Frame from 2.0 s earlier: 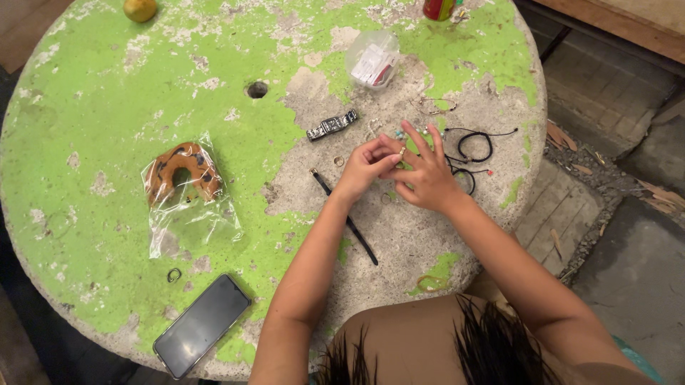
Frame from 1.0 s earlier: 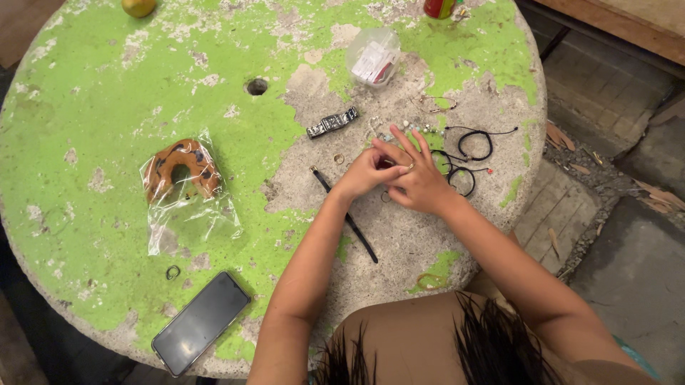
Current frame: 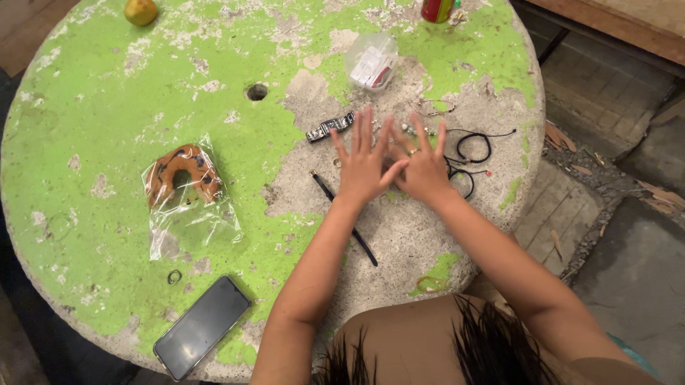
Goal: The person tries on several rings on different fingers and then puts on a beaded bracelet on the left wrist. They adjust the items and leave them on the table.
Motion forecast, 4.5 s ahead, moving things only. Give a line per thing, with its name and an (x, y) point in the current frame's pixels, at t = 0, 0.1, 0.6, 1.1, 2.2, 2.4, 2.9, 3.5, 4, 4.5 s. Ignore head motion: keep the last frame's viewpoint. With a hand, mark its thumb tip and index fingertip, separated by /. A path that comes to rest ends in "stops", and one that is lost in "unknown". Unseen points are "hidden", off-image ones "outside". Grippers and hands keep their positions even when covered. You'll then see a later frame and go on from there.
thin gold ring: (413, 152) (411, 157) (401, 177) (397, 186) (393, 182) (393, 181) (384, 159) (373, 169) (373, 169) hidden
chunky gold ring: hidden hidden hidden hidden hidden hidden (398, 168) (393, 164) (389, 162) (350, 178)
left hand: (409, 161)/(390, 115) (410, 167)/(405, 129) (396, 184)/(406, 174) (394, 196)/(403, 185) (392, 191)/(397, 179) (392, 191)/(397, 178) (379, 162)/(387, 154) (364, 138)/(374, 132) (337, 129)/(347, 125) (327, 130)/(333, 124)
right hand: (385, 167)/(380, 135) (390, 174)/(379, 151) (388, 222)/(374, 215) (391, 238)/(369, 226) (393, 236)/(368, 221) (393, 236)/(368, 220) (406, 175)/(390, 158) (395, 165)/(399, 161) (394, 169)/(395, 166) (362, 189)/(355, 182)

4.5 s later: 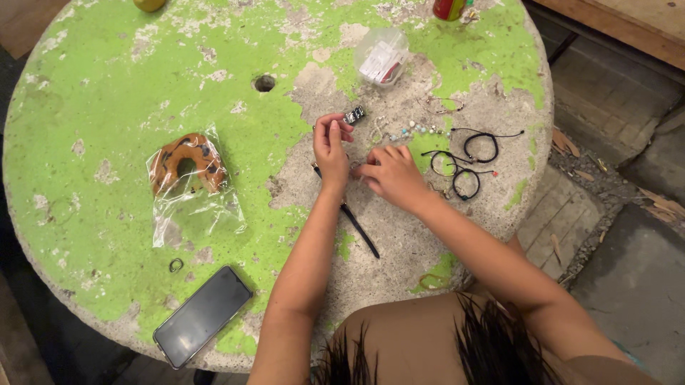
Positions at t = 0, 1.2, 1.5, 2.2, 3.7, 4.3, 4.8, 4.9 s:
chunky gold ring: (356, 172) (410, 140) (410, 144) (396, 158) (419, 129) (412, 150) (405, 153) (403, 153)
left hand: (335, 123)/(341, 118) (412, 177)/(429, 155) (409, 176)/(428, 159) (409, 169)/(424, 151) (411, 167)/(418, 127) (406, 164)/(422, 125) (404, 163)/(414, 122) (405, 164)/(414, 122)
right hand: (367, 184)/(361, 177) (414, 141)/(414, 138) (418, 148)/(411, 138) (406, 159)/(401, 153) (426, 133)/(418, 123) (421, 149)/(412, 136) (410, 154)/(404, 148) (411, 153)/(406, 142)

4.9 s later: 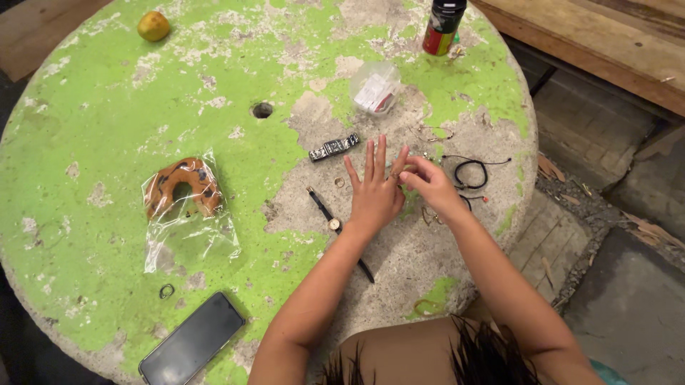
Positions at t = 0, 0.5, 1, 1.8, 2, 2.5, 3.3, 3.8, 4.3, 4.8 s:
chunky gold ring: (396, 176) (387, 185) (387, 182) (385, 181) (385, 181) (393, 171) (385, 158) (390, 166) (403, 183) (406, 185)
left hand: (398, 187)/(405, 148) (400, 186)/(401, 146) (401, 182)/(405, 147) (401, 181)/(406, 147) (402, 179)/(405, 146) (398, 180)/(408, 149) (386, 167)/(385, 160) (391, 173)/(381, 148) (399, 189)/(401, 177) (400, 186)/(402, 179)
right hand: (403, 177)/(399, 166) (393, 187)/(392, 183) (393, 184)/(388, 180) (394, 182)/(389, 179) (400, 174)/(392, 179) (397, 173)/(393, 167) (407, 187)/(401, 184) (397, 205)/(387, 199) (392, 209)/(383, 201) (389, 201)/(386, 192)

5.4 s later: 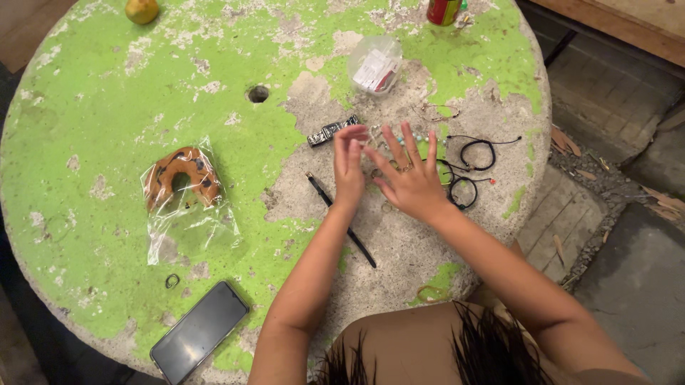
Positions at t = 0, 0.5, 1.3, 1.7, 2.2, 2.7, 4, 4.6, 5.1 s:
chunky gold ring: (406, 168) (414, 158) (410, 161) (414, 161) (412, 174) (394, 169) hidden (395, 195) hidden
small metal ring: hidden hidden hidden hidden hidden hidden hidden (372, 164) (390, 152)
left hand: (356, 141)/(362, 130) (398, 157)/(382, 120) (399, 158)/(383, 122) (401, 169)/(403, 149) (409, 185)/(414, 166) (395, 177)/(400, 166) (316, 139)/(321, 127) (354, 136)/(360, 129) (385, 151)/(386, 148)
right hand: (373, 180)/(367, 146) (389, 164)/(388, 126) (390, 165)/(390, 127) (392, 181)/(388, 169) (403, 201)/(405, 195) (412, 206)/(399, 199) (372, 190)/(369, 175) (372, 161)/(371, 157) (397, 159)/(393, 155)

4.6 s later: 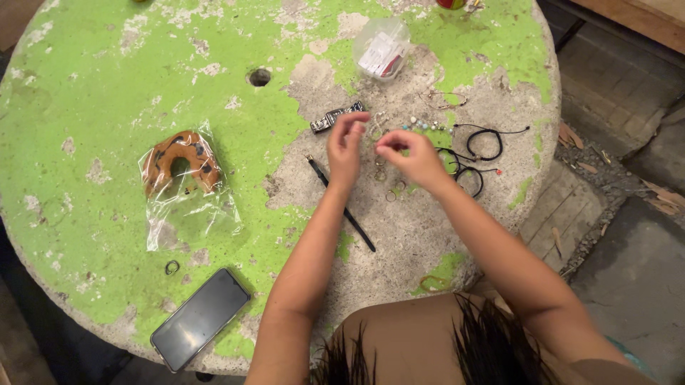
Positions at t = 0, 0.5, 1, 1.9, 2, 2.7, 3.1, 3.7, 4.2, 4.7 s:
small metal ring: (378, 153) (396, 141) (409, 136) (405, 148) (407, 149) (420, 136) (418, 137) (416, 139) (414, 141) (395, 147)
left hand: (359, 124)/(365, 117) (391, 140)/(392, 137) (392, 148)/(398, 138) (408, 163)/(423, 139) (411, 167)/(422, 140) (422, 191)/(415, 183) (431, 204)/(424, 199) (391, 141)/(414, 95) (395, 139)/(418, 93) (423, 167)/(443, 121)
right hand: (378, 150)/(377, 146) (403, 148)/(399, 145) (411, 143)/(415, 138) (412, 155)/(408, 144) (413, 153)/(411, 145) (425, 142)/(414, 134) (431, 152)/(426, 146) (430, 141)/(421, 124) (425, 147)/(419, 127) (448, 134)/(446, 117)

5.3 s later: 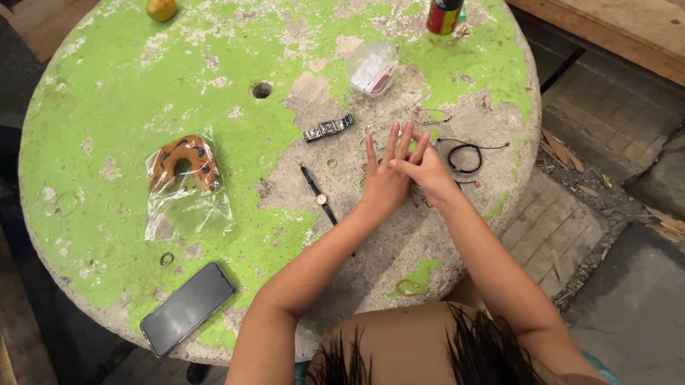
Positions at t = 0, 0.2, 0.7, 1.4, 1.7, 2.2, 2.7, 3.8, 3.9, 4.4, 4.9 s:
small metal ring: (386, 164) (384, 163) (386, 163) (381, 166) (383, 164) (387, 159) (404, 142) (380, 151) stops
left hand: (407, 164)/(428, 136) (409, 166)/(426, 135) (408, 166)/(427, 136) (410, 182)/(419, 139) (410, 182)/(421, 140) (408, 187)/(425, 143) (406, 196)/(416, 162) (375, 155)/(377, 152) stops
right hand: (392, 164)/(405, 132) (390, 165)/(404, 132) (393, 162)/(402, 133) (390, 165)/(404, 134) (390, 166)/(407, 131) (392, 163)/(410, 127) (410, 142)/(422, 118) (381, 193)/(376, 191) stops

